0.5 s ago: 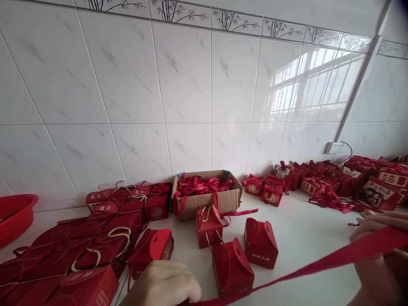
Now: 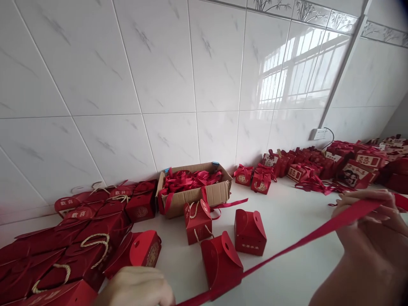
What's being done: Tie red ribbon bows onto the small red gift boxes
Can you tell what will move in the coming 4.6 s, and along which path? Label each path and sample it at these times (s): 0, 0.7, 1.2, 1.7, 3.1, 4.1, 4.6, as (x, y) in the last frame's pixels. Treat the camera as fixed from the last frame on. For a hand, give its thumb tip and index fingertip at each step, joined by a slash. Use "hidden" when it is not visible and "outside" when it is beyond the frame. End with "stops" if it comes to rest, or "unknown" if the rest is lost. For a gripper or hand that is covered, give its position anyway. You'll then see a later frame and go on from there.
red satin ribbon: (300, 243) (324, 215) (262, 253) (261, 257) (256, 264) (241, 254) (242, 255)
right hand: (380, 201)/(393, 199) (330, 196)/(333, 200) (250, 234)/(262, 243) (249, 238)/(257, 239) (228, 218)/(224, 221) (211, 239)/(218, 251) (212, 238)/(218, 248)

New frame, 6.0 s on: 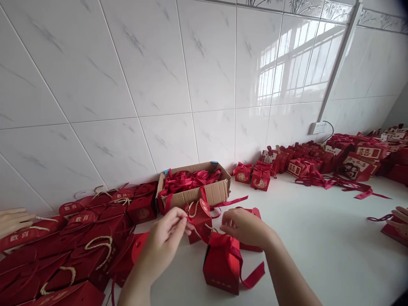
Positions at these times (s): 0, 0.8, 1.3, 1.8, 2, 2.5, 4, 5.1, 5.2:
small red gift box: (222, 264) (224, 262) (219, 264) (218, 267) (217, 269) (213, 270) (205, 286) (211, 284) (212, 283)
red satin ribbon: (231, 247) (200, 252) (194, 253) (194, 249) (198, 250) (197, 250) (184, 254) (208, 239) (213, 245)
left hand: (188, 219)/(188, 225) (120, 221)/(121, 221) (148, 228)/(141, 244) (131, 214)/(130, 225) (139, 218)/(141, 220) (157, 226)/(159, 203) (172, 225)/(160, 215) (205, 230)/(198, 211) (200, 223)/(198, 210)
right hand: (223, 226)/(226, 231) (242, 248)/(230, 236) (241, 243)/(239, 244) unknown

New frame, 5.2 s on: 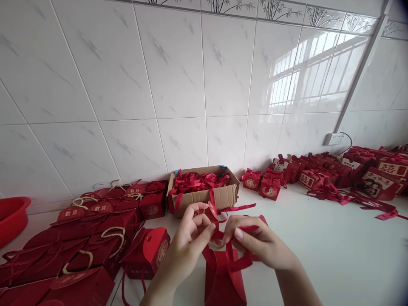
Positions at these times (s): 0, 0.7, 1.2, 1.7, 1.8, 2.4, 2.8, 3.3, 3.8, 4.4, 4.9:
small red gift box: (225, 280) (222, 291) (225, 288) outside outside outside outside outside outside outside outside
red satin ribbon: (226, 244) (219, 241) (225, 267) (235, 294) (238, 297) outside outside outside outside outside outside
left hand: (215, 221)/(211, 210) (172, 222)/(169, 213) (191, 263)/(191, 261) (218, 292)/(213, 276) (219, 292)/(212, 284) (229, 302)/outside (232, 305)/outside outside outside outside outside
right hand: (232, 232)/(222, 245) (265, 229)/(258, 237) (274, 266)/(265, 253) outside/(263, 304) (257, 304)/outside outside (278, 302)/outside outside outside outside/(252, 299) outside

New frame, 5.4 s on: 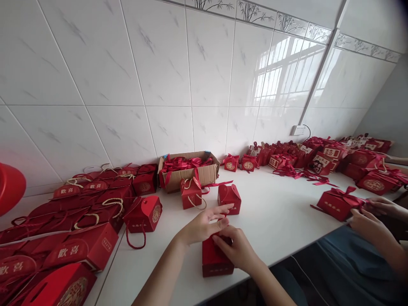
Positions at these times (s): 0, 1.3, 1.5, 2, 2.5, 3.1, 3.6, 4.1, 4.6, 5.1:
red satin ribbon: (219, 235) (216, 232) (217, 232) (216, 233) (220, 236) (218, 243) (216, 246) (217, 245) (216, 246) (218, 242)
left hand: (226, 218)/(230, 215) (213, 232)/(215, 233) (213, 233)/(213, 230) (213, 239)/(218, 239) (214, 241)/(219, 242) (209, 243)/(215, 243) (202, 244)/(211, 236) (207, 238)/(216, 241) (206, 235)/(208, 239) (219, 239)/(220, 234)
right hand: (215, 238)/(216, 249) (219, 233)/(217, 246) (221, 233)/(216, 244) (222, 237)/(215, 240) (228, 237)/(220, 238) (223, 238)/(240, 254) (222, 235)/(222, 238) (227, 238)/(218, 245) (231, 243)/(212, 252) (224, 235)/(222, 235)

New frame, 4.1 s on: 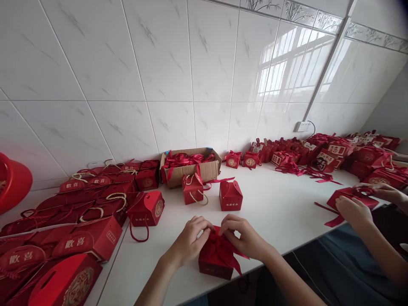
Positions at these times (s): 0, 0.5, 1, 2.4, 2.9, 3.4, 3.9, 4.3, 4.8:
red satin ribbon: (218, 239) (218, 240) (219, 236) (222, 234) (227, 236) (222, 234) (219, 233) (213, 234) (213, 237)
left hand: (208, 232)/(217, 235) (207, 229)/(210, 233) (220, 233)/(221, 229) (218, 238)/(218, 226) (226, 235)/(224, 235) (223, 227)/(220, 233) (214, 221)/(214, 225) (209, 230)/(211, 227) (204, 229)/(203, 227)
right hand: (228, 232)/(219, 238) (232, 237)/(213, 245) (226, 229)/(223, 229) (226, 212)/(225, 212) (235, 220)/(237, 231) (232, 242)/(236, 241) (248, 230)/(248, 236) (219, 232)/(215, 229) (216, 237)/(217, 238)

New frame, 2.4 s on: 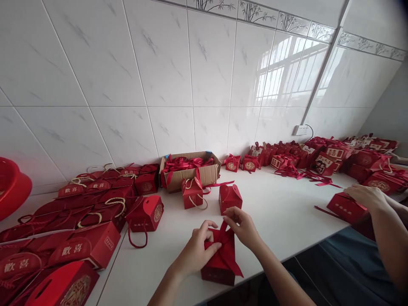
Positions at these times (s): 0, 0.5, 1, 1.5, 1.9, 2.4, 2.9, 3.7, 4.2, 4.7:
small red gift box: (219, 259) (219, 263) (218, 259) (215, 255) (214, 257) (214, 258) (214, 251) (213, 254) (208, 250) (271, 188)
red satin ribbon: (222, 239) (227, 241) (222, 239) (218, 238) (213, 239) (212, 242) (214, 238) (214, 239) (210, 239) (282, 180)
left hand: (218, 243)/(218, 231) (226, 240)/(224, 240) (222, 232)/(220, 238) (214, 226)/(213, 230) (209, 235)/(211, 232) (204, 234)/(203, 232) (201, 229)/(203, 228) (215, 225)/(214, 233) (185, 245)/(184, 239) (187, 250)/(189, 244)
right hand: (225, 216)/(225, 216) (234, 224)/(237, 236) (232, 248)/(236, 246) (248, 235)/(248, 241) (218, 237)/(215, 234) (216, 242)/(217, 243) (235, 220)/(227, 214) (231, 258)/(232, 259) (215, 274)/(226, 227) (266, 202)/(288, 191)

